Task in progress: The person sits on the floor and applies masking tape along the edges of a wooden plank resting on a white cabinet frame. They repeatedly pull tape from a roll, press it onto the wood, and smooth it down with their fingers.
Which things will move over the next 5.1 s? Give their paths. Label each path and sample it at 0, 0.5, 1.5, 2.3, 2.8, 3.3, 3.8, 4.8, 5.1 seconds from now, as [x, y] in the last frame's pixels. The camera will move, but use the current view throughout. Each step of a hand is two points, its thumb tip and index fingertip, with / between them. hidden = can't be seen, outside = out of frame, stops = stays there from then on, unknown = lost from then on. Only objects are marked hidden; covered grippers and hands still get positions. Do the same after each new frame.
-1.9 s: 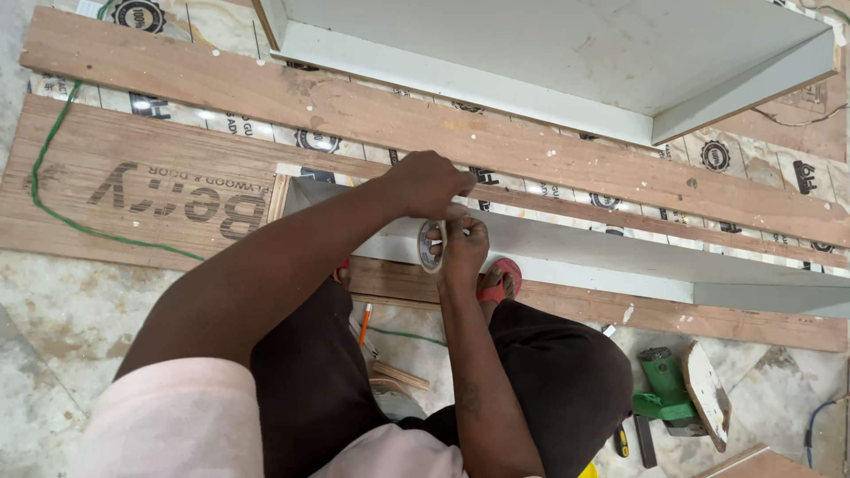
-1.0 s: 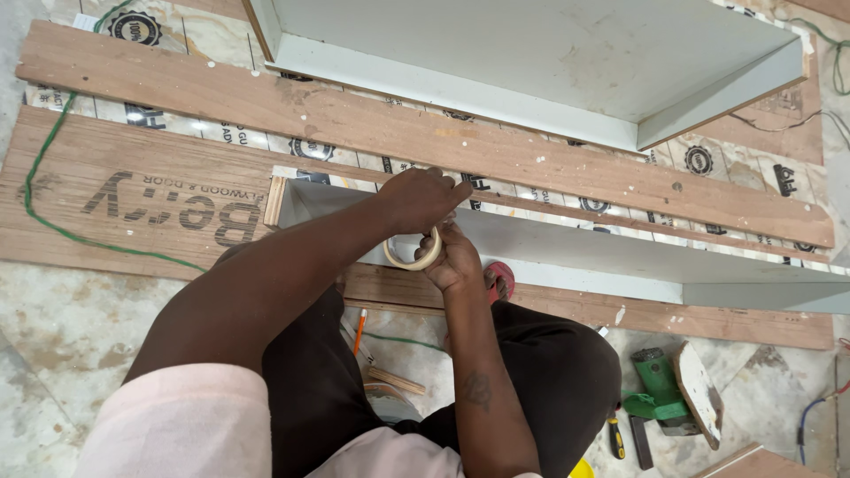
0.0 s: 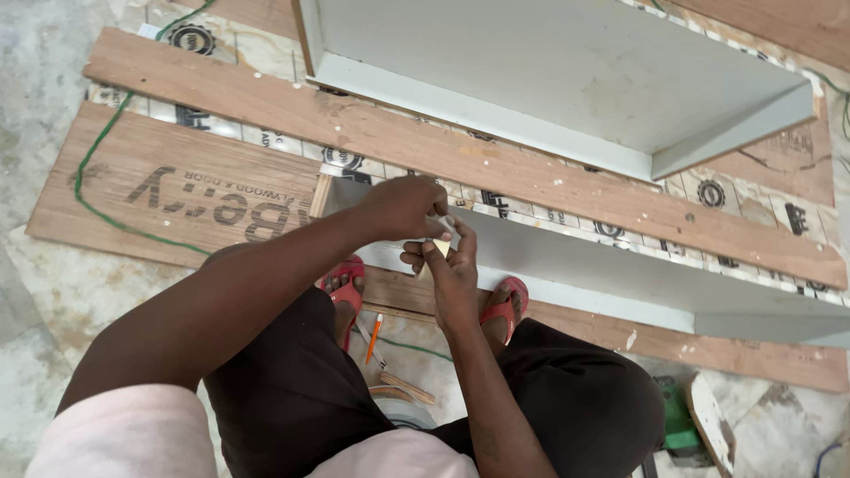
roll of masking tape: [434, 254] [436, 240] [433, 240] [426, 248] [424, 246] [428, 249] [426, 250] [415, 291] [416, 284]
left hand: [444, 239]/[434, 216] [460, 204]/[449, 191] [466, 187]/[449, 181] [459, 202]/[444, 194] [446, 208]/[430, 201] [452, 222]/[439, 203] [447, 223]/[451, 196] [478, 216]/[457, 209] [458, 179]/[444, 175]
right hand: [428, 243]/[447, 218] [443, 224]/[459, 214] [447, 219]/[450, 221] [446, 214]/[443, 225] [445, 213]/[441, 226] [455, 217]/[446, 226] [450, 221]/[442, 222] [436, 267]/[430, 266] [423, 259]/[426, 254]

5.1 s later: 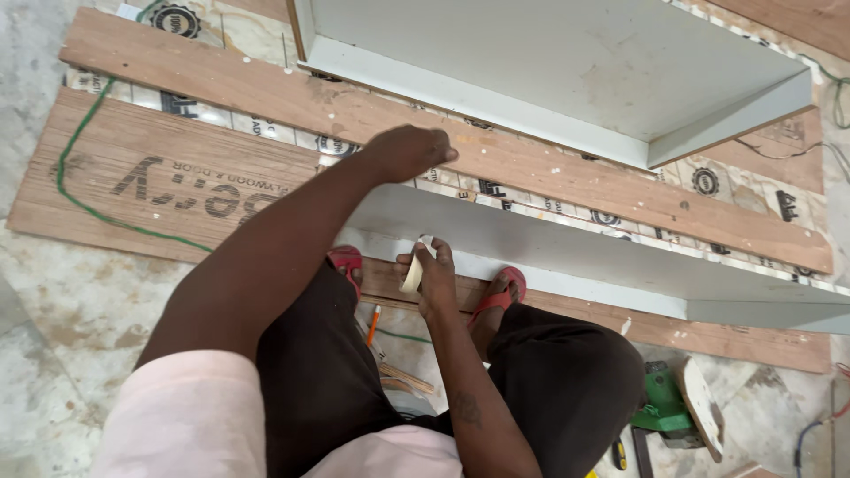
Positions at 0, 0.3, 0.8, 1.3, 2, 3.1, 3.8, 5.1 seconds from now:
roll of masking tape: [413, 271] [403, 235] [417, 226] [413, 221] [403, 220] [397, 221] stops
left hand: [455, 162]/[440, 159] [411, 204]/[402, 183] [425, 201]/[416, 192] [436, 168]/[426, 163] [432, 149]/[419, 149] [429, 150]/[417, 150] [417, 170]/[413, 167] [412, 199]/[415, 172]
right hand: [420, 246]/[423, 240] [396, 233]/[411, 210] [413, 212]/[444, 185] [423, 200]/[428, 198] [420, 195]/[414, 197] [417, 192]/[411, 205] [414, 187]/[409, 203] [418, 194]/[409, 198]

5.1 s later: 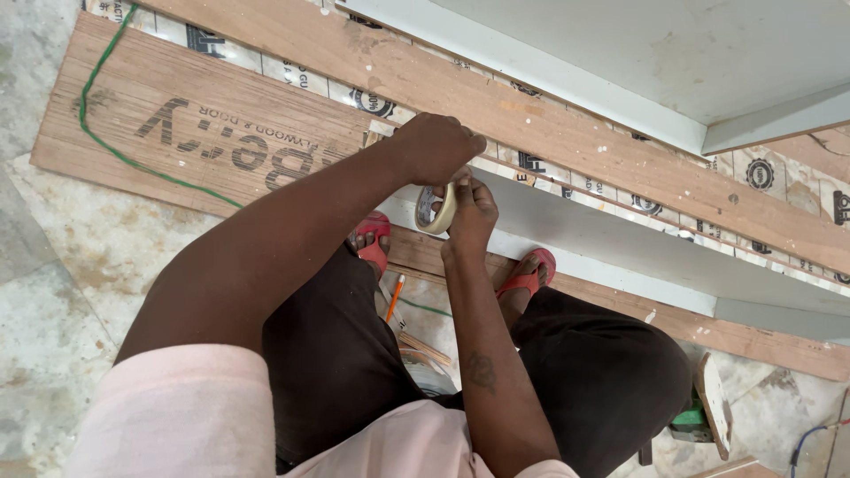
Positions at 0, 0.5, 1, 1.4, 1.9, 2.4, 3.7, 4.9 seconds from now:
roll of masking tape: [436, 207] [407, 215] [421, 220] [439, 208] [427, 195] [421, 195] [421, 192] [411, 193]
left hand: [458, 180]/[465, 151] [452, 165]/[469, 143] [445, 157]/[432, 135] [453, 183]/[442, 164] [458, 137]/[446, 129] [470, 121]/[457, 111] [467, 118]/[455, 108] [451, 131]/[436, 131]
right hand: [465, 175]/[453, 177] [440, 193]/[429, 193] [422, 209]/[435, 184] [443, 198]/[464, 164] [441, 176]/[460, 162] [443, 168]/[442, 162] [447, 157]/[440, 166] [437, 151]/[432, 168]

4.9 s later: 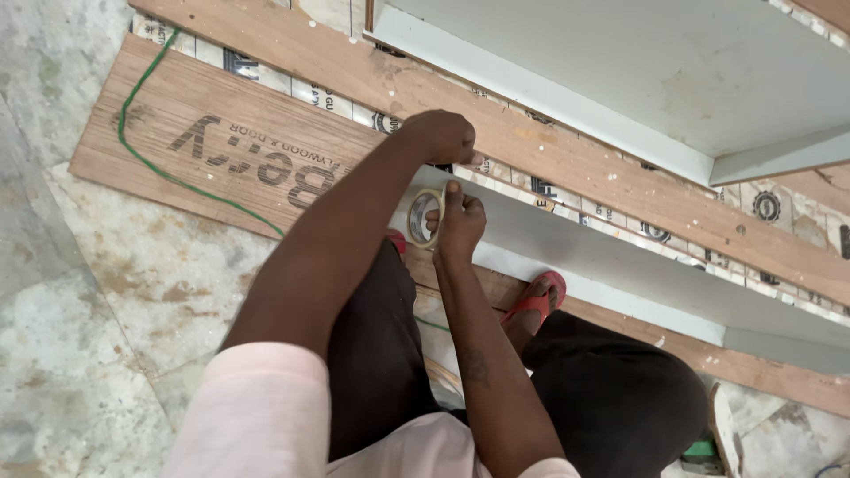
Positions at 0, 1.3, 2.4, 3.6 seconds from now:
roll of masking tape: [426, 218] [406, 236] [451, 235] [416, 229]
left hand: [468, 162]/[453, 160] [456, 188]/[453, 163] [473, 208]/[457, 189] [458, 155]/[440, 151]
right hand: [453, 180]/[447, 194] [438, 214]/[430, 215] [444, 226]/[482, 179] [428, 204]/[422, 208]

